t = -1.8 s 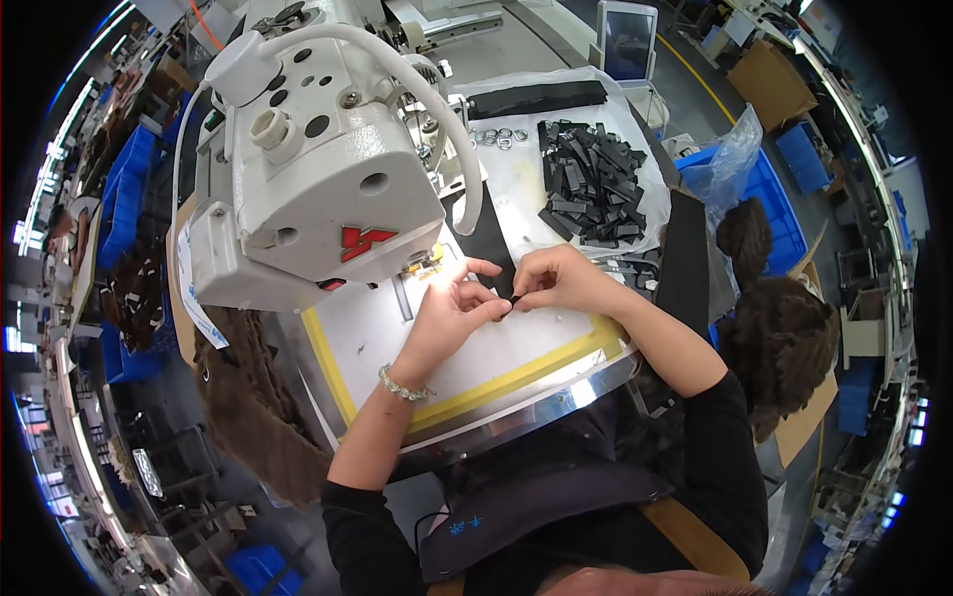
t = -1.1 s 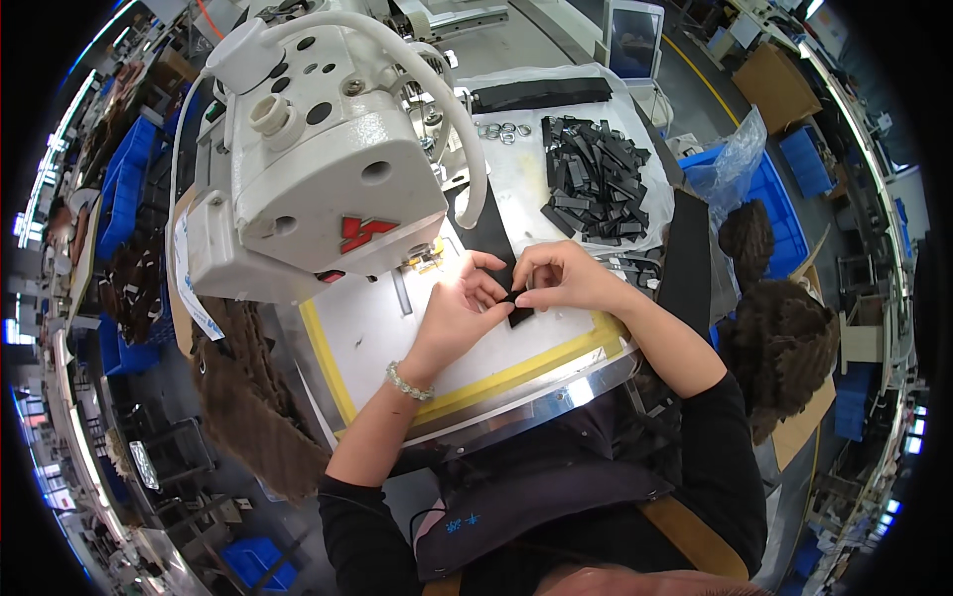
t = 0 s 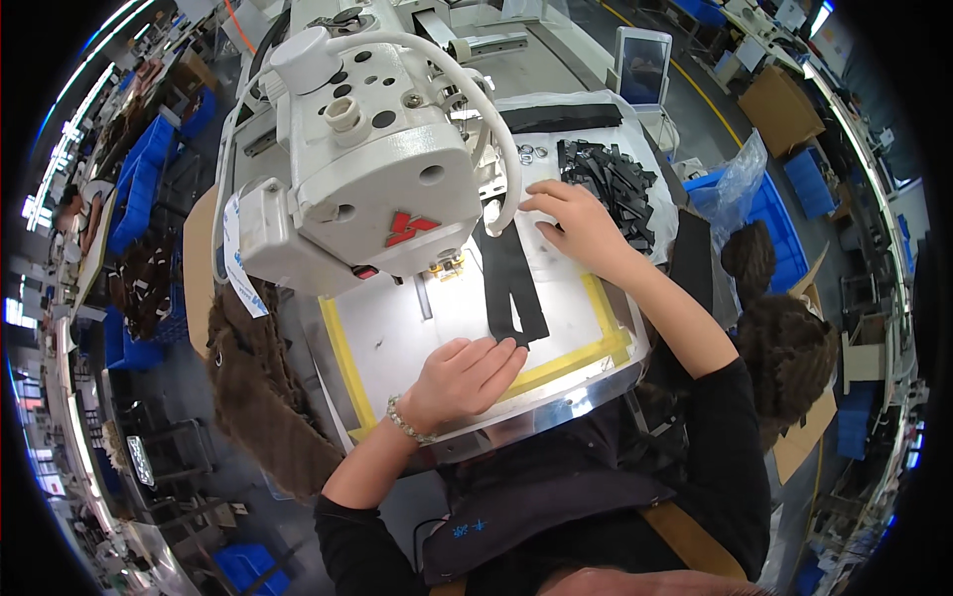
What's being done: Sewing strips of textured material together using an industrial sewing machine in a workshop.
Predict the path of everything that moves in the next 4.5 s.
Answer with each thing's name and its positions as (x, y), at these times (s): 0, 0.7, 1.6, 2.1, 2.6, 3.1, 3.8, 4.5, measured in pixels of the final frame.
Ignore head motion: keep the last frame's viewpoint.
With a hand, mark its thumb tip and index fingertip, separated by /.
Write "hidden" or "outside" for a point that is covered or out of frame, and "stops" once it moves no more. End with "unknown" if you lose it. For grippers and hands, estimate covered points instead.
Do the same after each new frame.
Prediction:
long black fabric strip: (499, 280) (491, 285) (483, 303) (458, 297) (463, 283) (461, 287) (457, 281) (456, 272)
left hand: (501, 367)/(522, 352) (495, 367)/(510, 356) (494, 369)/(505, 360) (478, 344)/(489, 333) (487, 331)/(482, 295) (488, 334)/(477, 292) (495, 342)/(480, 297) (496, 334)/(479, 286)
right hand: (542, 222)/(525, 201) (513, 307)/(499, 300) (504, 268)/(494, 264) stops

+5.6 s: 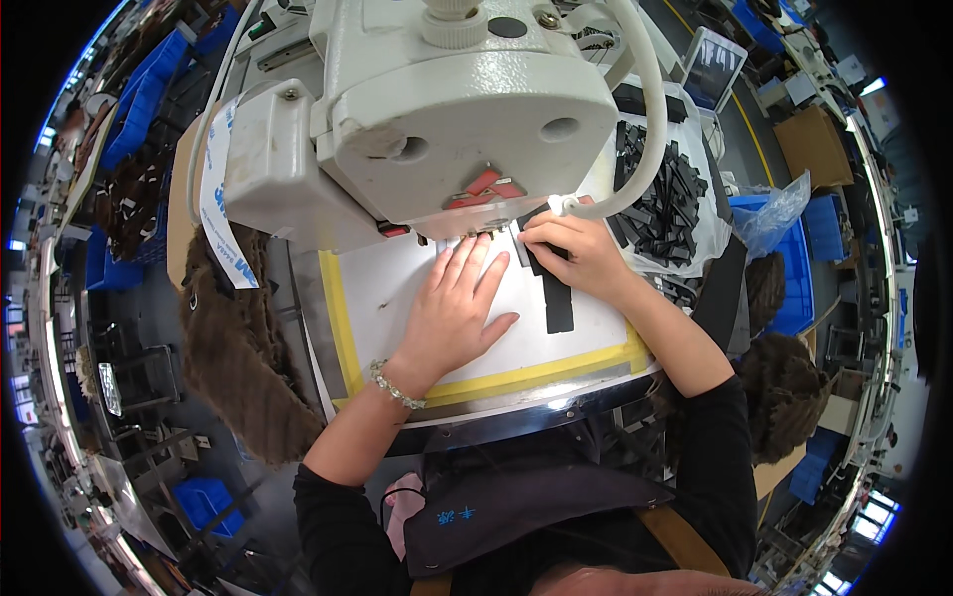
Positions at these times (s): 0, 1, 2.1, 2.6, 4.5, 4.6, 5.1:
brown fur strip: hidden hidden (665, 371) (493, 377) (495, 385) stops
left hand: (513, 313)/(504, 254) (517, 317)/(516, 268) (530, 346)/(554, 313) (440, 373)/(476, 351) (465, 329)/(477, 301) (476, 333)/(502, 287) (472, 348)/(486, 323)
right hand: (530, 250)/(527, 242) (536, 255)/(531, 246) (686, 386)/(698, 345) (542, 393)/(521, 348) (498, 347)/(493, 335) (503, 351)/(498, 342) (494, 337)/(460, 301)

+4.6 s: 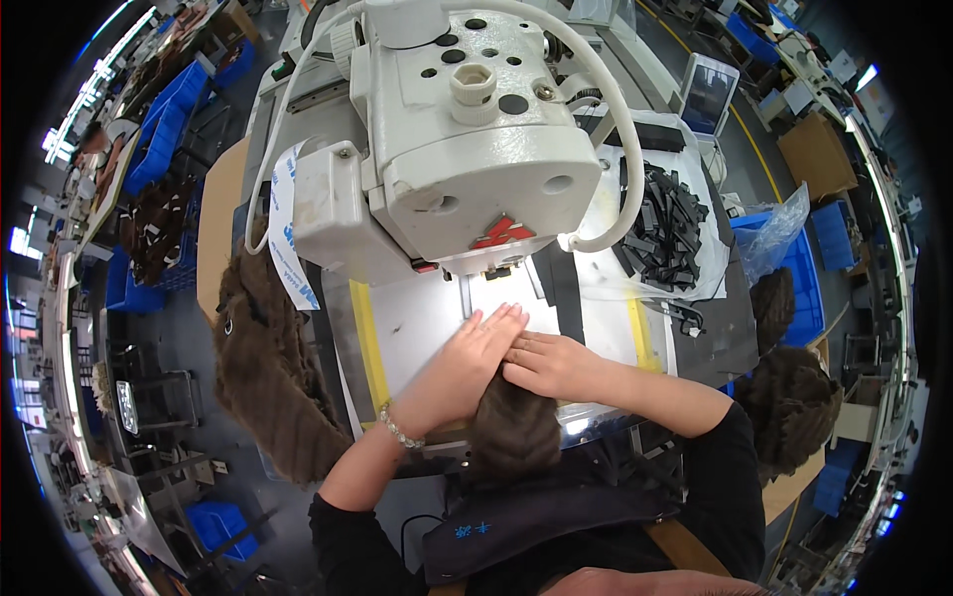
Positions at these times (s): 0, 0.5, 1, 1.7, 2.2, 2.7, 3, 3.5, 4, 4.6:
brown fur strip: (514, 408) (515, 410) (514, 408) (516, 398) (523, 377) stops
left hand: (495, 360)/(518, 317) (491, 375)/(504, 351) (481, 368)/(491, 333) (486, 358)/(489, 340) (486, 313)/(489, 294) (478, 310)/(484, 292) (476, 307)/(484, 292) (472, 310)/(482, 291) (469, 305)/(473, 286) (472, 315)/(474, 307)
right hand: (521, 377)/(516, 369) (512, 364)/(479, 331) (517, 370)/(498, 344) (518, 355)/(510, 340) (520, 310)/(516, 298) (522, 307)/(520, 296) (521, 305)/(520, 296) (520, 307)/(523, 302) (529, 295)/(523, 284) (535, 307)/(515, 288)

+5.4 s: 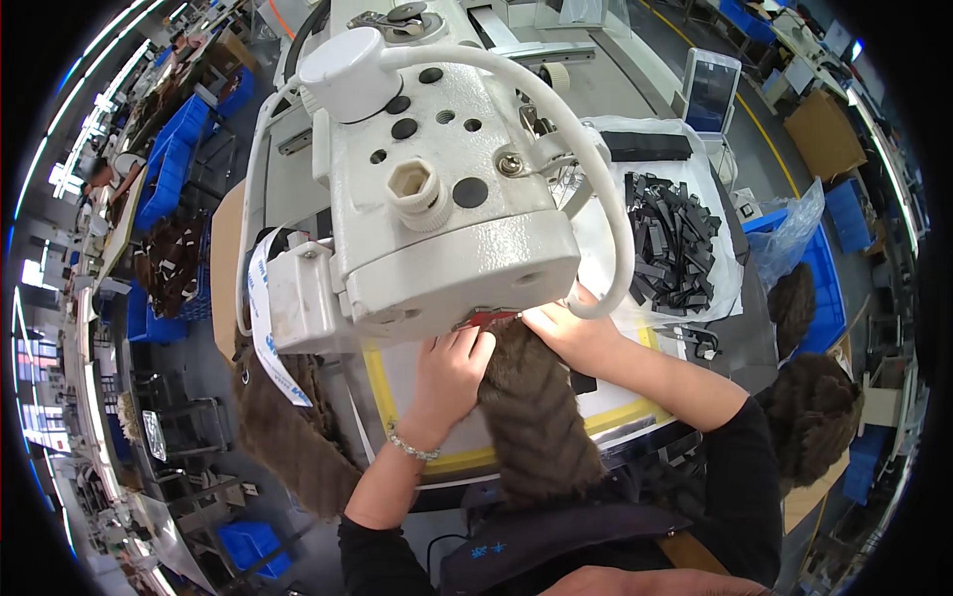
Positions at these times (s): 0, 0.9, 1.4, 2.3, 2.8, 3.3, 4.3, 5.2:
brown fur strip: (535, 408) (537, 415) (536, 414) (537, 411) (539, 410) (525, 377) (514, 394) (527, 380)
left hand: (476, 355)/(481, 341) (509, 352)/(523, 333) (509, 367)/(527, 341) (534, 379)/(530, 348) (529, 373)/(528, 346) (554, 435)/(570, 415) (680, 454)/(663, 447) (696, 396)/(685, 356)
right hand: (539, 324)/(523, 312) (554, 388)/(531, 367) (553, 392)/(530, 370) (564, 361)/(550, 356) (561, 361)/(543, 353) (557, 375)/(541, 362) (552, 424)/(529, 407) (556, 416)/(572, 416)

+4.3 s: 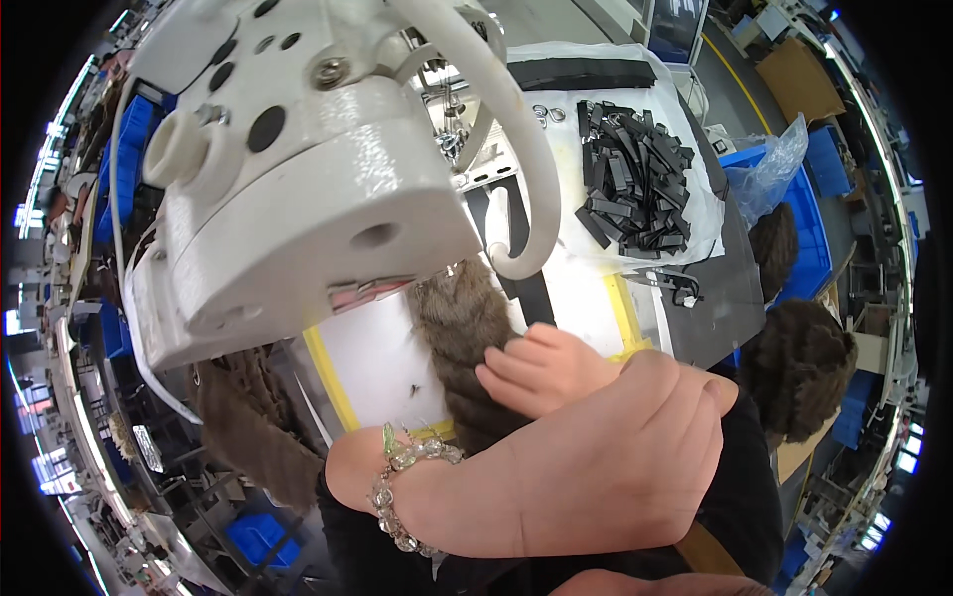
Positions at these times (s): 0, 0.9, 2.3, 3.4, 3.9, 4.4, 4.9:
brown fur strip: (471, 358) (475, 347) (506, 389) (508, 400) (508, 388) stops
small black tab: hidden hidden (674, 181) (507, 356) hidden hidden hidden
small metal ring: hidden hidden (568, 113) (568, 113) (568, 113) (556, 110) (538, 112)
left hand: (667, 433)/(645, 426) (683, 354)/(667, 307) (483, 364)/(504, 347) stops
right hand: (518, 388)/(489, 372) (522, 379)/(539, 378) (682, 196)/(672, 172) (515, 371)/(514, 353) (576, 116)/(567, 104) (563, 123)/(554, 111) (544, 122)/(539, 110)

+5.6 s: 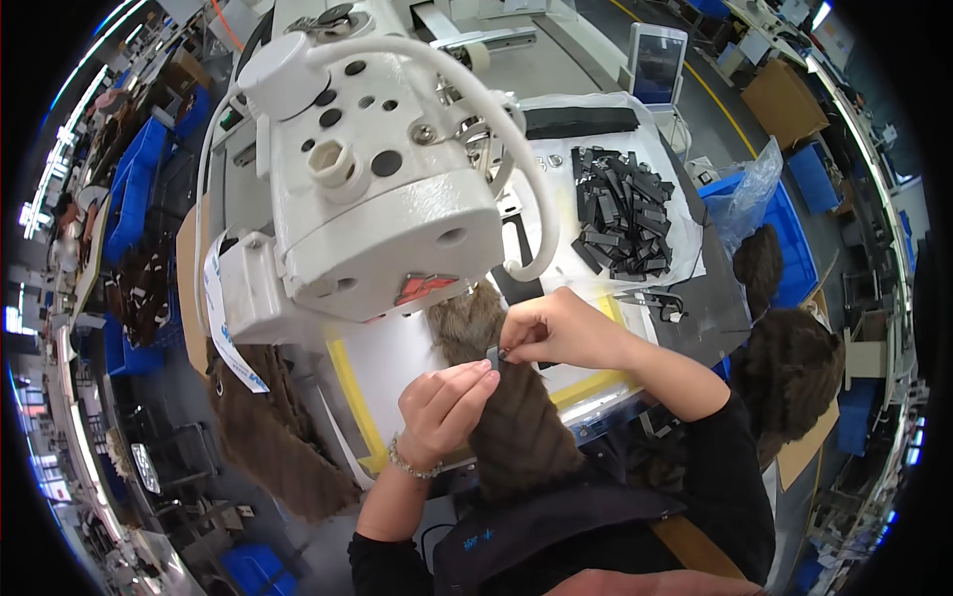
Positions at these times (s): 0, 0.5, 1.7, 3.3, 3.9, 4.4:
small black tab: (493, 358) (493, 354) (485, 351) (476, 300) (475, 306) hidden
small metal ring: (503, 355) (487, 348) (487, 357) (458, 308) (463, 310) hidden
left hand: (482, 378)/(489, 372) (488, 379)/(495, 365) (482, 355)/(479, 344) (467, 337)/(442, 290) (471, 329)/(456, 291) (472, 329)/(457, 297)
right hand: (516, 359)/(511, 352) (502, 359)/(496, 347) (495, 354)/(496, 346) (479, 306)/(473, 296) (486, 314)/(481, 302) (484, 299)/(484, 290)

